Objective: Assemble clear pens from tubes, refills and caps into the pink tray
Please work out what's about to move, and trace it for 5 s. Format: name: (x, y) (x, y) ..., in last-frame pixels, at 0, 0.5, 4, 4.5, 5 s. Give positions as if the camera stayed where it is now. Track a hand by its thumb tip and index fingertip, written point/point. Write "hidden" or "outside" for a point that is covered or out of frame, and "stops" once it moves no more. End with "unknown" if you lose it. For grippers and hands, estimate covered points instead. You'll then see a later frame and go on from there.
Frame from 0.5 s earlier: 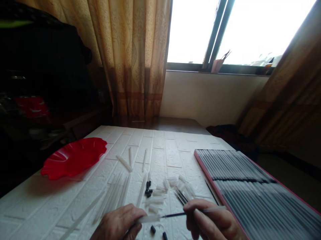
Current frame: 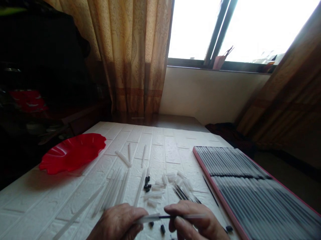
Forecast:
clear pen tube: (144, 219) (137, 212) (150, 230) (149, 228) (139, 211)
small black end cap: hidden hidden (162, 231) (163, 228) (154, 207)
left hand: (140, 229)/(149, 218) (136, 221)/(142, 223) unknown

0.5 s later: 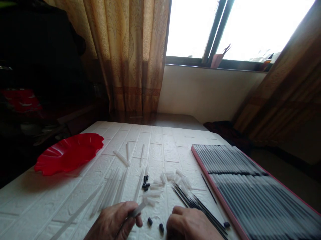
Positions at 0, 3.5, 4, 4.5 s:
clear pen tube: (135, 212) (148, 229) (148, 227) (138, 211)
small black end cap: hidden (161, 229) (162, 226) (153, 206)
right hand: (176, 239)/(173, 237) (164, 225)/outside (163, 221)/(168, 236) (163, 207)/(162, 218)

